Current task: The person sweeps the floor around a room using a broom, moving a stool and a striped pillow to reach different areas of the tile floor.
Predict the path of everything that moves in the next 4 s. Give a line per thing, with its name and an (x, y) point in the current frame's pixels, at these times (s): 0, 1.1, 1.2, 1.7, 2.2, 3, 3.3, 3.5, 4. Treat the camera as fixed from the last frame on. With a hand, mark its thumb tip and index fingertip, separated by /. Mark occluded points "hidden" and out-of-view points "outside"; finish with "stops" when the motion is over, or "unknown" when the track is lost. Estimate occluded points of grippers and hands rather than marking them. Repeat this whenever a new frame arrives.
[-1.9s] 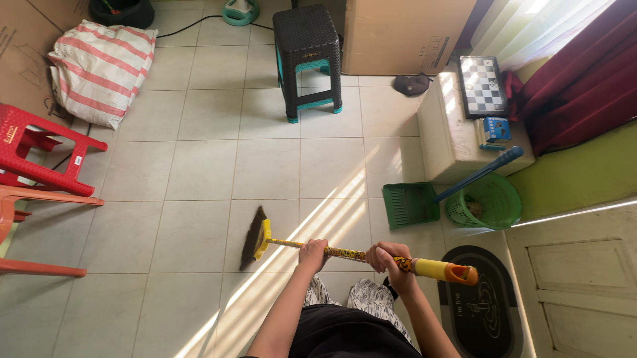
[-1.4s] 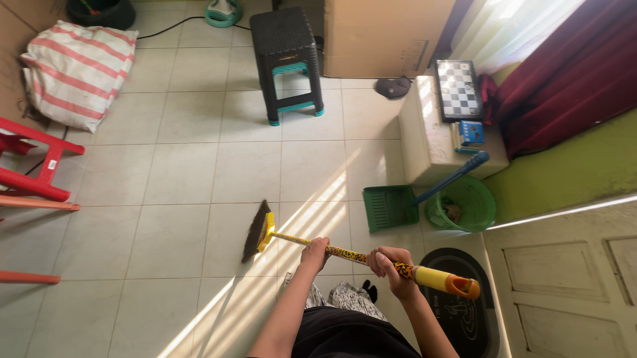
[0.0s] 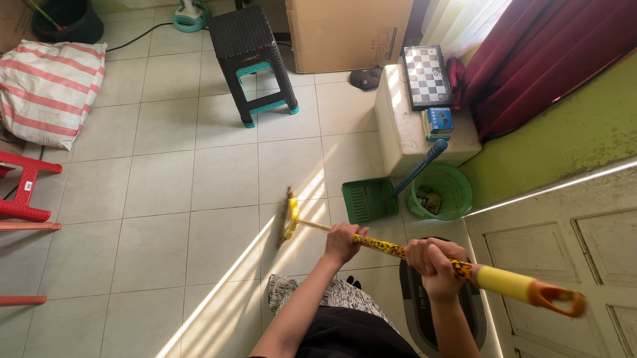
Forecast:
yellow broom with leopard-print handle: (370, 242) (380, 248) (382, 246) (367, 240) (366, 219) (354, 181) (355, 177) (358, 174) (376, 171)
left hand: (366, 229)/(355, 238) (382, 242)/(369, 244) (384, 241)/(370, 244) (365, 233)/(357, 238) (360, 225)/(357, 222) (354, 196)/(349, 195) (356, 192)/(351, 191) (358, 188)/(352, 188) (369, 181)/(364, 181)
right hand: (433, 249)/(438, 270) (422, 248)/(431, 270) (420, 246)/(430, 268) (383, 233)/(392, 250) (378, 198)/(388, 217) (361, 141)/(369, 159) (364, 139)/(370, 152) (361, 146)/(370, 154) (392, 165)/(390, 154)

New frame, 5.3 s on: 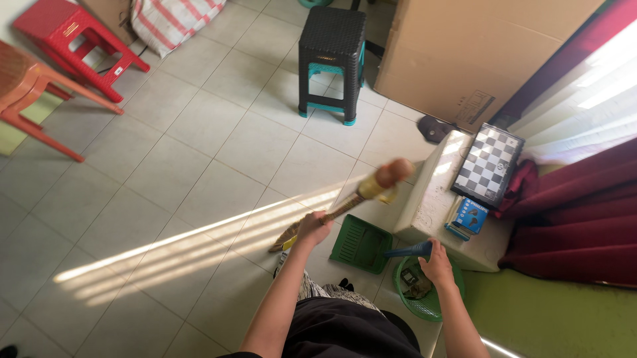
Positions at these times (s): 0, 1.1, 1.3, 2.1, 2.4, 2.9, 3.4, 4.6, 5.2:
yellow broom with leopard-print handle: (336, 212) (282, 206) (284, 208) (312, 201) (318, 201) (294, 189) (316, 204) (357, 185) (342, 168)
green dustpan with blue handle: (370, 248) (362, 257) (362, 259) (362, 261) (371, 264) (371, 268) (370, 272) (366, 276) (371, 276)
left hand: (333, 219)/(329, 223) (291, 206)/(288, 215) (293, 208)/(290, 221) (326, 215)/(326, 225) (340, 216)/(340, 226) (311, 192)/(312, 203) (329, 204)/(324, 213) (370, 195)/(364, 208) (357, 169)/(356, 184)
right hand: (418, 257)/(429, 236) (400, 270)/(405, 258) (402, 276)/(406, 263) (401, 275)/(402, 264) (406, 274)/(407, 263) (414, 278)/(416, 267) (410, 280)/(413, 273) (410, 282)/(417, 281) (415, 292)/(421, 292)

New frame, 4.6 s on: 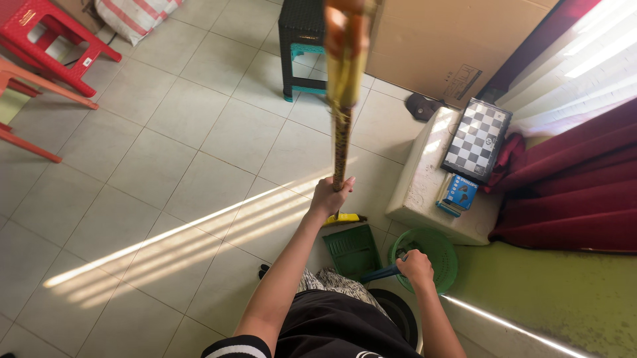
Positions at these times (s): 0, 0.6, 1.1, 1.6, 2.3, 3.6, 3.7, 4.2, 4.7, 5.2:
yellow broom with leopard-print handle: (339, 169) (323, 153) (375, 171) (382, 221) (324, 165) (306, 192) (306, 194) (309, 200) (318, 206) (320, 199)
green dustpan with blue handle: (355, 258) (361, 256) (358, 254) (360, 258) (360, 257) (358, 235) (358, 235) (358, 238) (364, 231) (364, 231)
left hand: (353, 179)/(348, 193) (338, 152)/(339, 169) (376, 175)/(373, 181) (384, 223)/(379, 221) (344, 174)/(338, 189) (312, 196)/(307, 204) (312, 197)/(307, 206) (312, 204)/(308, 208) (320, 209)/(315, 211) (321, 206)/(310, 207)
right hand: (398, 262)/(404, 260) (403, 270)/(408, 270) (401, 269)/(407, 268) (401, 269)/(408, 269) (401, 267)/(408, 264) (410, 245)/(411, 234) (413, 247)/(413, 233) (404, 249)/(419, 228) (403, 239)/(421, 220) (320, 221)/(347, 179)

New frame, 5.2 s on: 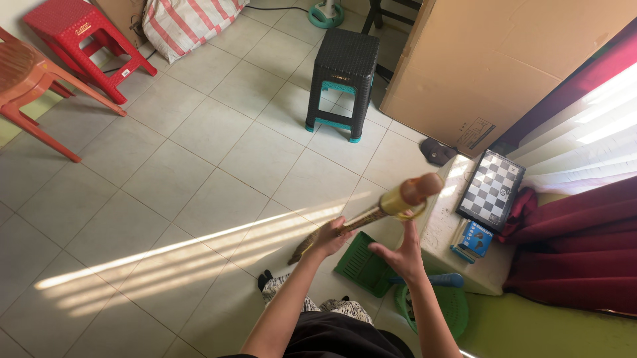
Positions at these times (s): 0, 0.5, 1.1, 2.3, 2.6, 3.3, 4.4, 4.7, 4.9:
yellow broom with leopard-print handle: (355, 224) (326, 214) (273, 185) (283, 121) (294, 120) (281, 75) (239, 31) (242, 11) outside
left hand: (356, 230)/(344, 230) (338, 223)/(328, 220) (287, 186)/(275, 195) (293, 133)/(282, 138) (308, 135)/(296, 140) (293, 95)/(288, 102) (259, 57)/(252, 63) (256, 39)/(256, 41) (262, 26)/(259, 31)
right hand: (369, 243)/(396, 206) (325, 192)/(335, 211) (289, 162)/(291, 186) (293, 89)/(298, 110) (295, 87)/(300, 104) (288, 28)/(290, 49) outside outside outside

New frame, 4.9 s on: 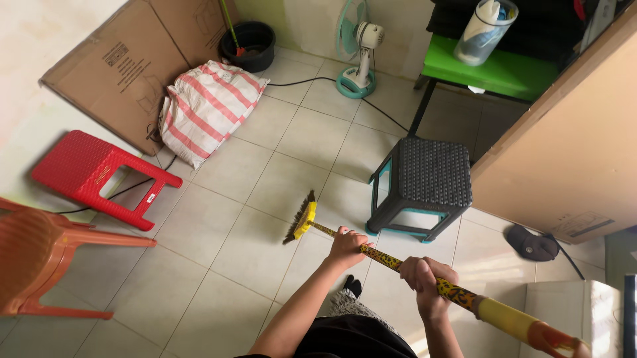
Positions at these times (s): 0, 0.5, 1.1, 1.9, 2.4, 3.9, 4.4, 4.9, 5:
yellow broom with leopard-print handle: (378, 257) (386, 205) (391, 167) (374, 128) (375, 125) (375, 135) (377, 136) (379, 141) (379, 142)
left hand: (371, 245)/(365, 249) (378, 201)/(370, 207) (385, 171)/(376, 178) (374, 141)/(366, 146) (374, 141)/(367, 144) (370, 154)/(367, 152) (375, 153)/(368, 152) (376, 158)/(370, 157) (375, 159)/(371, 158)
right hand: (424, 263)/(424, 289) (426, 197)/(428, 220) (428, 151)/(426, 172) (398, 103)/(392, 120) (401, 100)/(393, 116) (396, 109)/(387, 124) (400, 112)/(389, 126) (403, 121)/(391, 134) (404, 123)/(392, 135)

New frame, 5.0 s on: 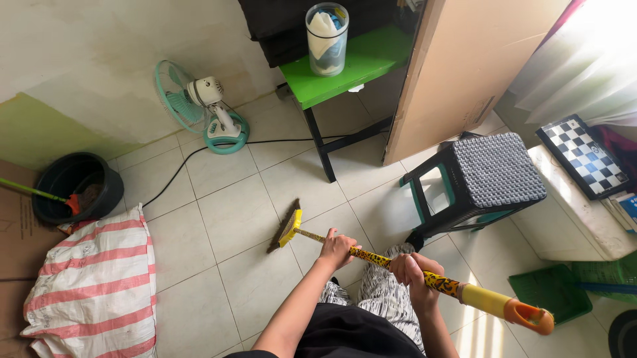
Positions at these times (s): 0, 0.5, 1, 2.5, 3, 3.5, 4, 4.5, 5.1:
yellow broom with leopard-print handle: (367, 256) (371, 261) (423, 289) outside outside outside outside outside (427, 354)
left hand: (357, 250)/(352, 252) (354, 254)/(353, 247) (417, 280)/(403, 274) (471, 351)/(470, 339) outside (455, 349)/(458, 343) outside outside (398, 328)/(400, 321)
right hand: (411, 258)/(412, 280) (409, 285)/(409, 297) (471, 312)/(469, 335) outside outside outside outside outside outside

